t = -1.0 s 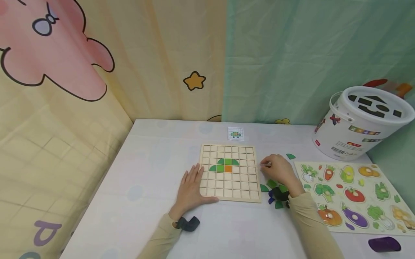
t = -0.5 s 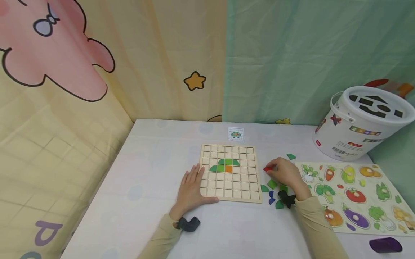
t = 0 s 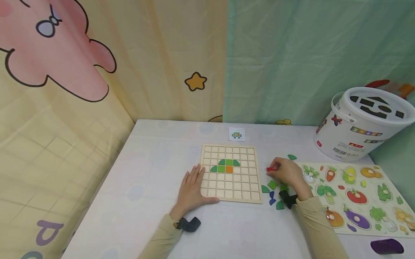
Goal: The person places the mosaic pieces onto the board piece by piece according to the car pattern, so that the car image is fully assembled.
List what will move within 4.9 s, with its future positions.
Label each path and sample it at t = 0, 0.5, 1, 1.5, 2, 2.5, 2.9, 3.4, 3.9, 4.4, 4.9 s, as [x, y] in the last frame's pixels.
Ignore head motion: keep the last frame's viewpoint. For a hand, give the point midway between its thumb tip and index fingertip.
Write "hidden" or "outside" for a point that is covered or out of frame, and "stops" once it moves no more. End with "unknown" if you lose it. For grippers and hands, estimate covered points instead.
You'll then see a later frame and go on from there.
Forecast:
red quarter-circle tile: [270, 169] [264, 166] [240, 169] [237, 169] stops
dark green quarter-circle tile: [292, 157] [292, 157] [292, 157] [292, 157] [292, 157] [292, 157] [292, 157] [292, 157] [291, 156] [287, 154] [278, 152]
right hand: [269, 172] [263, 168] [239, 172] [234, 170] [235, 170] [238, 173] [264, 163] [292, 154] [292, 158] [289, 156] [278, 153]

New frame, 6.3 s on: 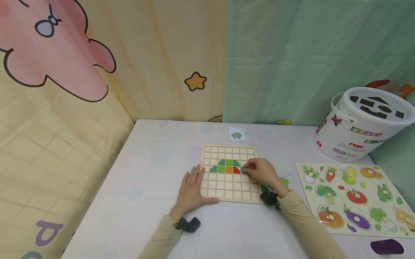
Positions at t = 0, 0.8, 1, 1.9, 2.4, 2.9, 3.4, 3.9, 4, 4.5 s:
dark green quarter-circle tile: [264, 189] [264, 189] [264, 189] [264, 189] [264, 189] [265, 186] [265, 185] [266, 186] [266, 186] [262, 178]
right hand: [243, 170] [243, 172] [243, 172] [281, 183] [272, 193] [268, 190] [265, 188] [266, 189] [266, 189] [259, 179]

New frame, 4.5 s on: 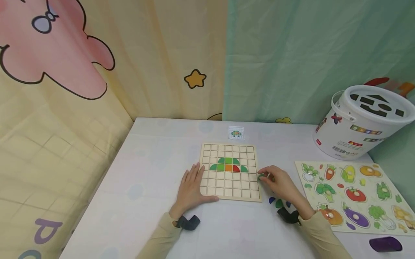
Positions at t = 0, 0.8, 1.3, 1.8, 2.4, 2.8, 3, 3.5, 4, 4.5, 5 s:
dark green quarter-circle tile: [261, 176] [215, 172] stops
light green square tile: [273, 182] [273, 182] [273, 182] [273, 182] [273, 182] [273, 182] [273, 182] [273, 181] [270, 179] [268, 177] [240, 173]
right hand: [259, 178] [211, 171] [209, 172] [210, 175] [214, 176] [237, 176] [253, 175] [274, 183] [271, 182] [268, 177] [239, 174]

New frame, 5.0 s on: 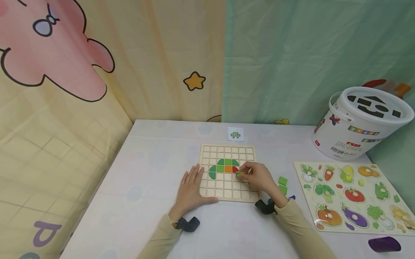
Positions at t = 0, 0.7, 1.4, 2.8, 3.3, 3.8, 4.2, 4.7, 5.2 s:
light green square tile: [239, 174] [219, 174] stops
light green square tile: [283, 181] [283, 181] [283, 181] [283, 180] [283, 180] [283, 178] [274, 172] [239, 175] [227, 175]
right hand: [239, 175] [219, 177] [219, 177] [284, 180] [282, 180] [282, 180] [273, 172] [239, 176] [228, 177]

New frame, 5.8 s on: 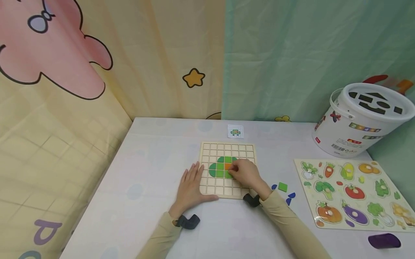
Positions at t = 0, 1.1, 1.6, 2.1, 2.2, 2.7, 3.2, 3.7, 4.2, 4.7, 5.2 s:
light green square tile: [283, 186] [283, 186] [283, 186] [282, 185] [282, 184] [282, 183] [253, 175] [237, 174] stops
right hand: [228, 173] [238, 176] [273, 183] [281, 187] [281, 187] [280, 183] [253, 175] [237, 174] [236, 174] [237, 176] [265, 175]

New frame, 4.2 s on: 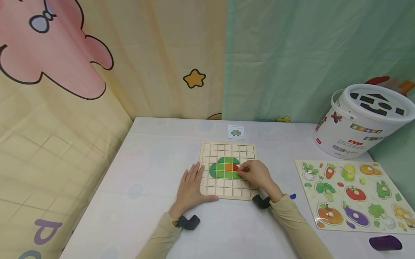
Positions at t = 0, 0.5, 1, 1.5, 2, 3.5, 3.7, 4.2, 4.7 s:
dark green quarter-circle tile: [279, 203] [279, 203] [279, 203] [279, 203] [279, 203] [249, 176] [246, 175] stops
right hand: [237, 175] [237, 177] [266, 176] [280, 200] [279, 205] [248, 175] stops

